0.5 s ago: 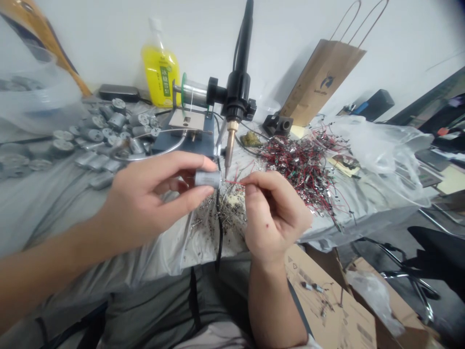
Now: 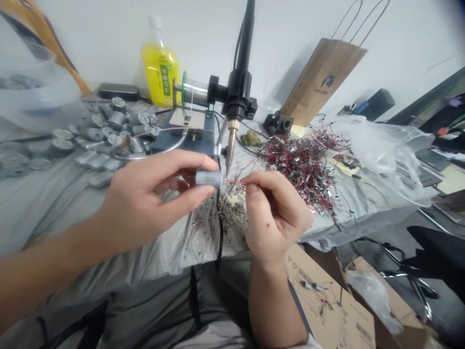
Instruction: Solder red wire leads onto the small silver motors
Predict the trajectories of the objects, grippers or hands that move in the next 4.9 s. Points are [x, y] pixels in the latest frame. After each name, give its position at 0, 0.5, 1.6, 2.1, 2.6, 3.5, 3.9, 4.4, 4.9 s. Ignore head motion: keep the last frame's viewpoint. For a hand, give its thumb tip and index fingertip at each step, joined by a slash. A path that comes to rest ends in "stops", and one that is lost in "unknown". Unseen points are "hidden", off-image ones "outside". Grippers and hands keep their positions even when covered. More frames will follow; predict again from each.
left hand: [207, 185]/[214, 168] [206, 185]/[216, 168] [206, 190]/[215, 176] [207, 187]/[211, 175] [208, 187]/[210, 174] [200, 185]/[203, 166] [199, 182]/[209, 169] stops

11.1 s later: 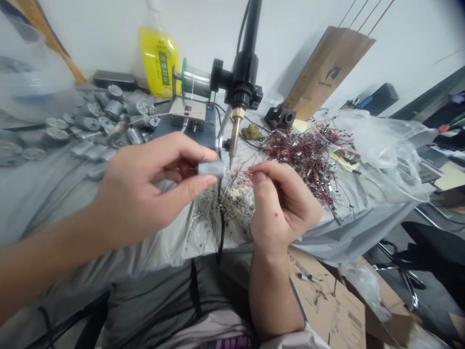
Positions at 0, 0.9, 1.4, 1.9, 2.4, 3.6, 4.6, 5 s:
small silver motor: [211, 169] [212, 171] [212, 171] [212, 170] [213, 173] [216, 179] [214, 177] [214, 176]
left hand: [209, 178]/[213, 162] [208, 179]/[213, 165] [207, 177]/[214, 165] [211, 178]/[214, 164] [209, 179]/[215, 167] [210, 182]/[217, 174] [211, 182]/[216, 173] [208, 178]/[215, 171]
right hand: [262, 173]/[248, 174] [259, 174]/[246, 173] [258, 173]/[246, 173] [259, 173]/[245, 173] [256, 174]/[243, 173] [253, 173]/[239, 173] [252, 174]/[239, 173] [263, 172]/[252, 169]

